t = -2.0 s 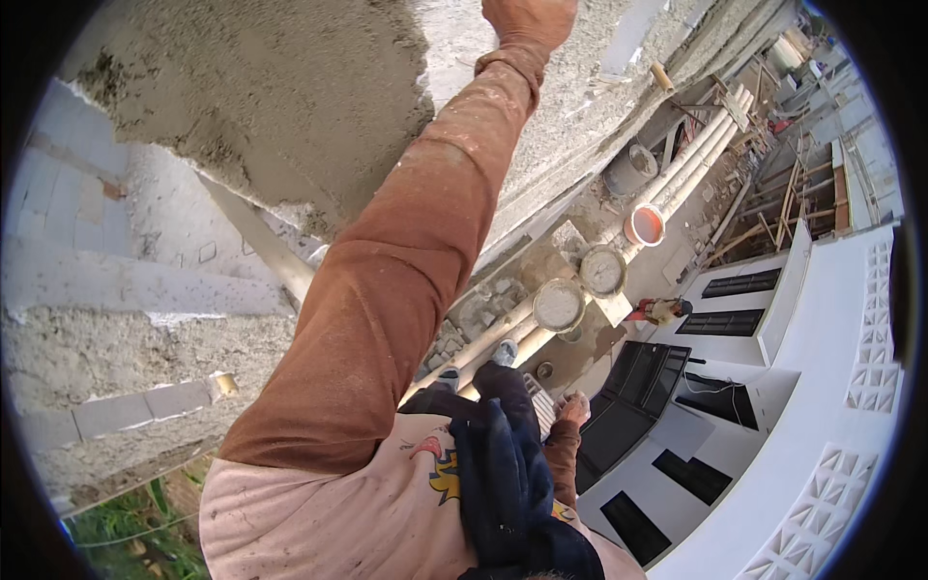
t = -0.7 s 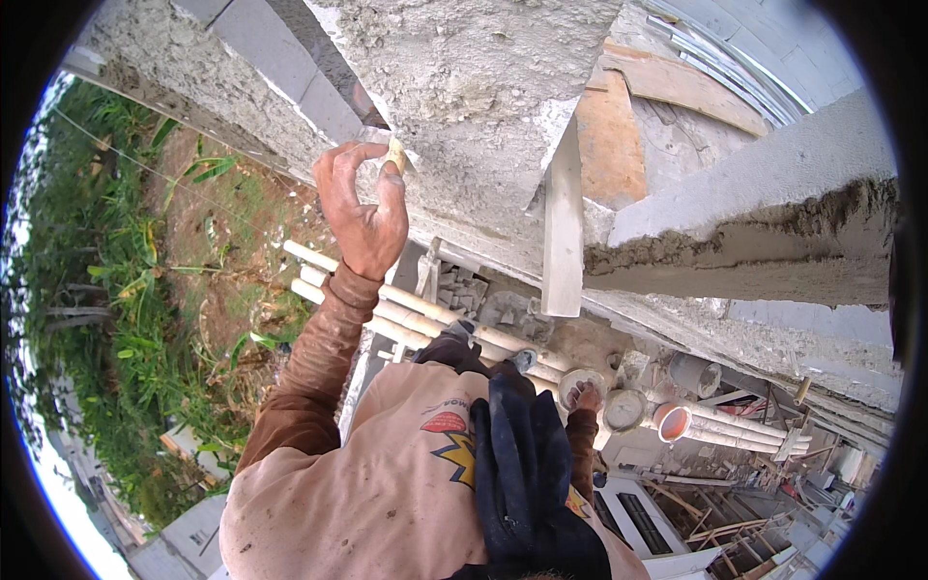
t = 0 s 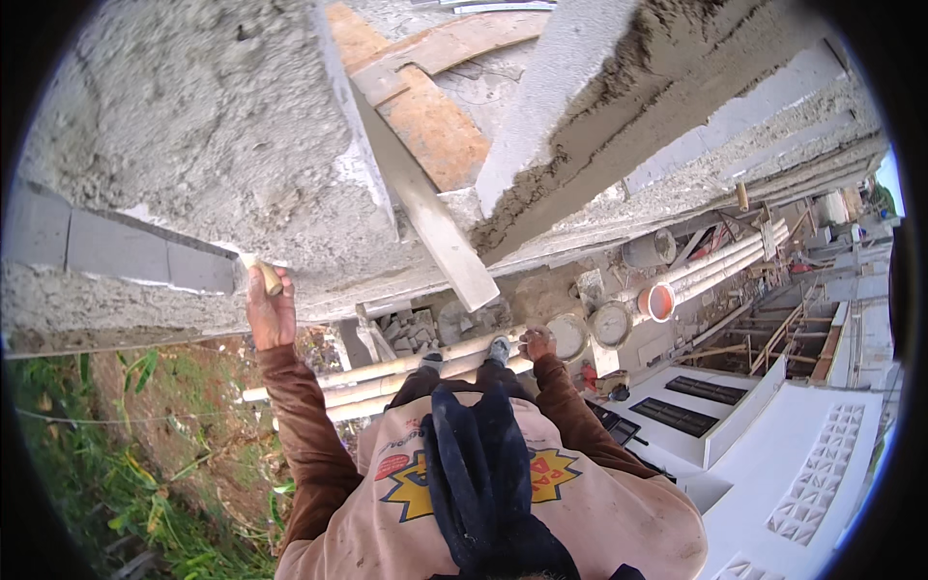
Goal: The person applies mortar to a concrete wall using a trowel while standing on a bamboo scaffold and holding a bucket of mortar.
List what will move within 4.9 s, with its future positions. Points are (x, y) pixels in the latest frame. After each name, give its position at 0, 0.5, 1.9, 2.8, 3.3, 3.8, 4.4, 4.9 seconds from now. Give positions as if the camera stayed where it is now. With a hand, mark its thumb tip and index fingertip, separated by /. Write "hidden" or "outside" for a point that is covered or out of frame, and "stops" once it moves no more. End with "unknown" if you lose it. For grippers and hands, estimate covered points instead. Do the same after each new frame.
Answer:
steel trowel with wooden handle: hidden (519, 344) (514, 448) (534, 442) (529, 446) (522, 464) (477, 479) (457, 461)
left hand: (260, 274)/(267, 261) (384, 368)/(373, 339) (626, 51)/outside outside outside (753, 229)/(762, 196) (578, 309)/(580, 306) (538, 300)/(540, 299)
right hand: (528, 328)/(527, 326) (503, 352)/(501, 347) (490, 455)/(490, 458) (515, 443)/(510, 448) (509, 451)/(508, 448) (503, 460)/(501, 459) (461, 464)/(459, 471) (435, 446)/(435, 454)

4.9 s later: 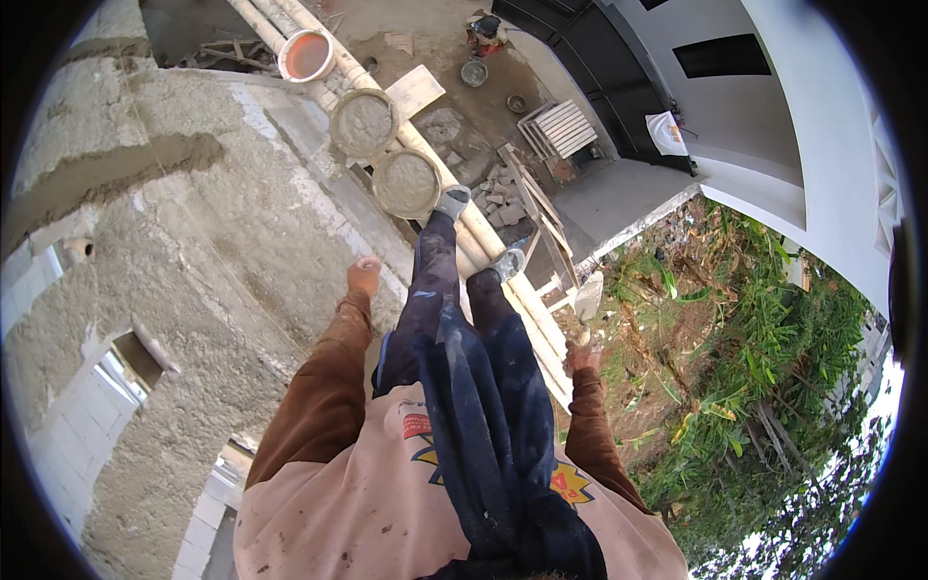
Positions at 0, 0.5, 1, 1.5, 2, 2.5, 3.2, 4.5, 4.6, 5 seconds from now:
steel trowel with wooden handle: (587, 303) (596, 338) (584, 336) (564, 358) (489, 379) (449, 380) (433, 386) (504, 373) (525, 372) (529, 333)
bucket of mortar: (406, 183) (406, 183) (409, 179) (418, 185) (428, 170) (493, 179) (560, 319) (554, 353) stops
left hand: (375, 262)/(374, 256) (439, 239)/(432, 227) (437, 229)/(432, 216) (411, 202)/(402, 201) (407, 165)/(412, 157) (468, 157)/(483, 159) (541, 312)/(538, 304) (562, 321)/(565, 316) (559, 313)/(560, 306) (553, 314)/(554, 310)
right hand: (569, 340)/(578, 336) (578, 372)/(586, 369) (568, 370)/(576, 368) (536, 381)/(542, 382) (468, 384)/(467, 388) (435, 382)/(431, 380) (419, 381)/(415, 382) (489, 381)/(487, 382) (507, 380)/(508, 381) (523, 330)/(521, 331)

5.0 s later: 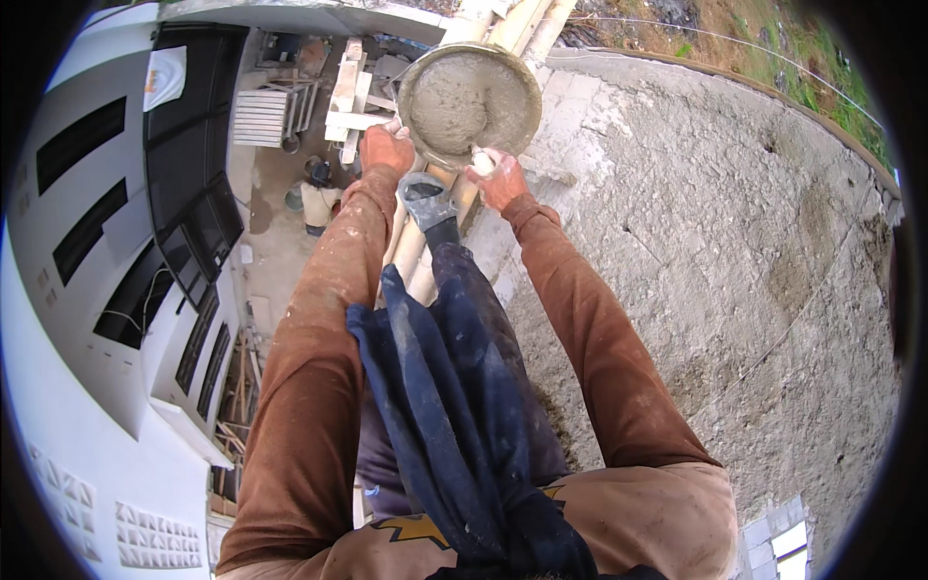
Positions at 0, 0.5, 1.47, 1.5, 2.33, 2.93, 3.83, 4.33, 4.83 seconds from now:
steel trowel with wooden handle: (473, 142) (509, 145) (744, 376) (744, 374) (687, 383) (834, 286) (624, 225) (464, 122) (519, 107)
thin white cable: hidden hidden hidden hidden hidden hidden (47, 397) (94, 89) (75, 159)
left hand: (405, 132)/(400, 123) (374, 146)/(353, 127) (538, 160)/(515, 88) (579, 143)/(552, 61) unknown
right hand: (467, 172)/(478, 156) (505, 202)/(518, 188) (702, 464)/(715, 437) (703, 458)/(716, 435) (652, 448)/(655, 437) (765, 410)/(784, 351) (622, 313)/(632, 284) (445, 153)/(456, 144) (537, 201)/(552, 167)

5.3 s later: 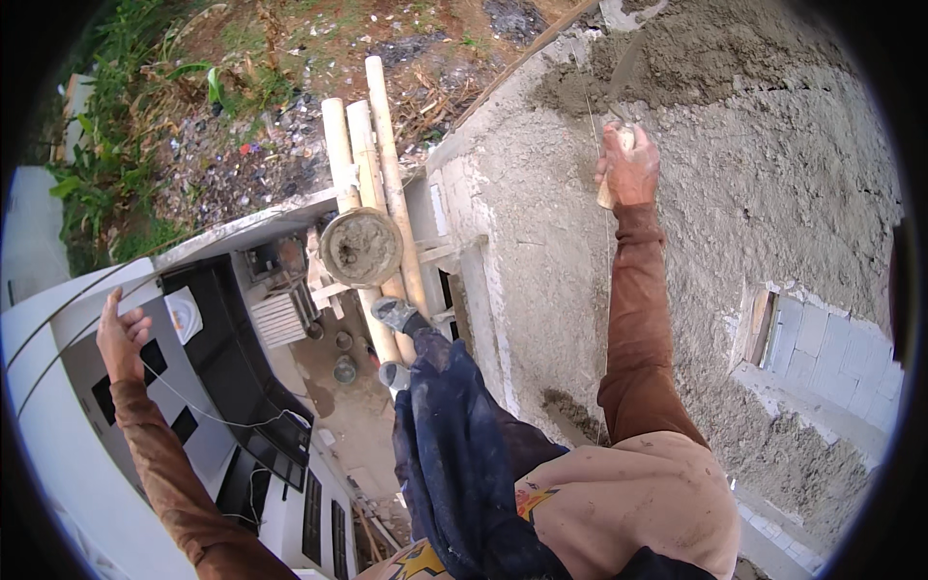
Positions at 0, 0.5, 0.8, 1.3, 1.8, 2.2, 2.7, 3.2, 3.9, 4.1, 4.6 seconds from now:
steel trowel with wooden handle: (624, 84) (389, 239) (376, 255) (305, 245) (518, 161) (380, 246) (372, 252) (465, 124) (385, 233) (374, 249) (331, 240)
thin white cable: (174, 391) (186, 359) (214, 370) (193, 261) (194, 408) (206, 407) (211, 389) (95, 335) (217, 375) (230, 374) (227, 382)
left hand: (111, 290)/(121, 283) (148, 291)/(150, 283) (177, 310)/(179, 304) (154, 309)/(158, 301) (133, 329)/(136, 316) (148, 338)/(146, 325) (156, 331)/(156, 318) (145, 305)/(150, 295) (170, 331)/(171, 320) (183, 336)/(185, 324) (162, 331)/(163, 318)
right hand: (593, 136)/(594, 140) (413, 266)/(413, 254) (393, 272)/(394, 259) (376, 281)/(366, 261) (519, 226)/(523, 217) (396, 261)/(398, 254) (400, 280)/(400, 266) (491, 164)/(483, 166) (399, 256)/(404, 248) (384, 268)/(388, 260) (376, 272)/(372, 265)

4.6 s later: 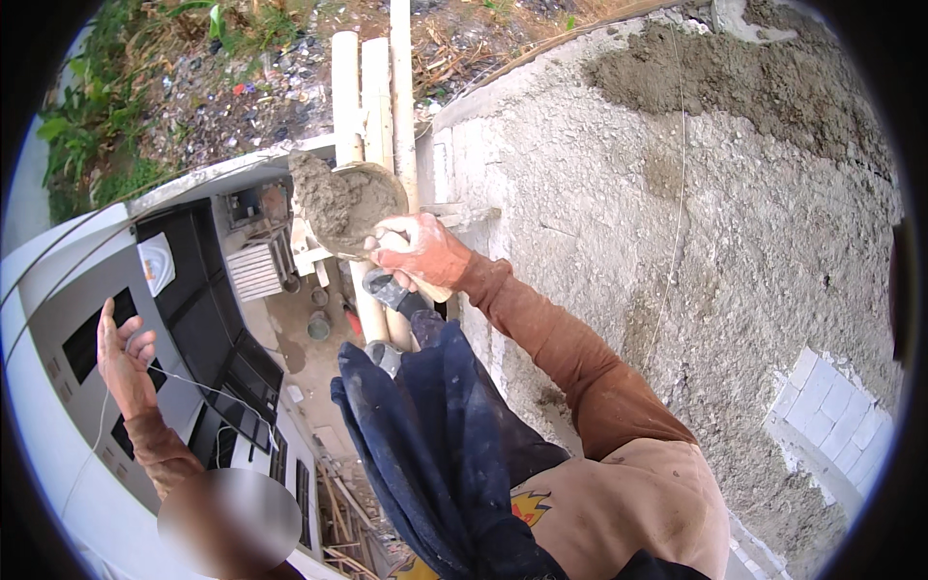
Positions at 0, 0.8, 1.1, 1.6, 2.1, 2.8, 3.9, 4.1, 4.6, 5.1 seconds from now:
steel trowel with wooden handle: (328, 202) (388, 190) (368, 217) (356, 195) (713, 96) (367, 211) (598, 184) (428, 231) (380, 218) (353, 202)
thin white cable: (188, 381) (186, 379) (198, 398) (128, 290) (131, 253) (185, 393) (121, 461) (131, 449) (165, 461) (167, 466)
left hand: (107, 320)/(110, 300) (112, 329)/(115, 309) (132, 349)/(134, 331) (106, 345)/(109, 324) (90, 329)/(93, 304) (117, 352)/(120, 333) (174, 368)/(143, 375) (172, 349)/(159, 357) (209, 376)/(207, 380) (194, 389)/(195, 392)
right hand: (386, 250)/(379, 238) (417, 223)/(419, 208) (389, 241)/(392, 230) (409, 236)/(411, 213) (680, 127)/(675, 140) (379, 239)/(385, 223) (593, 247)/(584, 249) (458, 267)/(464, 255) (386, 242)/(391, 228) (392, 234)/(392, 225)

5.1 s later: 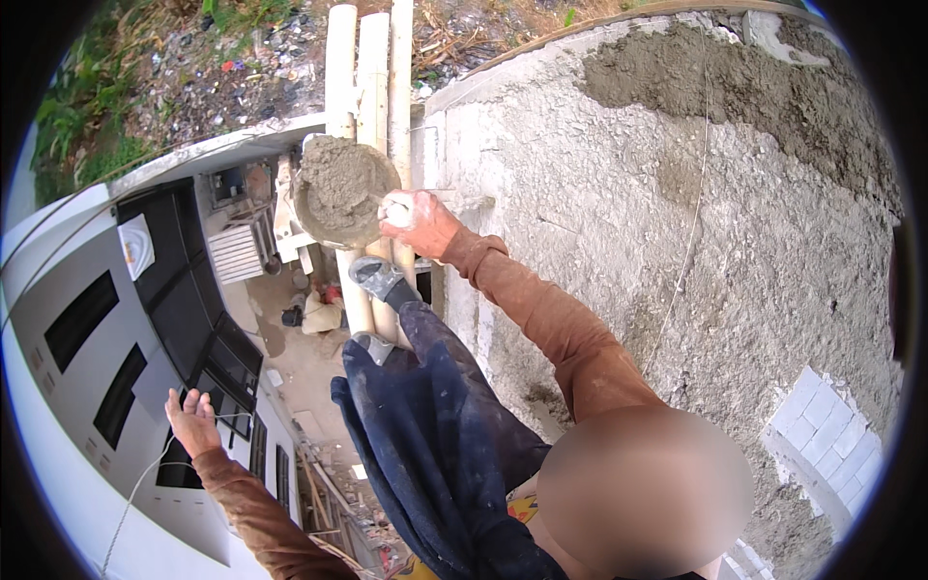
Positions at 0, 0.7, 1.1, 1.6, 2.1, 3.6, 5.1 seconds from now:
steel trowel with wooden handle: (345, 186) (637, 103) (695, 81) (721, 137) (552, 306) (372, 480) (344, 460)
bucket of mortar: (349, 199) (349, 199) (349, 199) (349, 199) (352, 200) (343, 542) (331, 522)
thin white cable: (148, 470) (161, 462) (186, 477) (180, 417) (180, 417) hidden hidden
left hand: (171, 389)/(172, 390) (190, 384)/(190, 397) (228, 393)/(259, 416) (300, 268)/(295, 266) (343, 232)/(335, 228) (353, 534)/(336, 522) (338, 517)/(323, 502)
right hand: (387, 223)/(387, 212) (622, 135)/(616, 137) (679, 102)/(679, 107) (707, 199)/(697, 194) (550, 340)/(558, 331) unknown

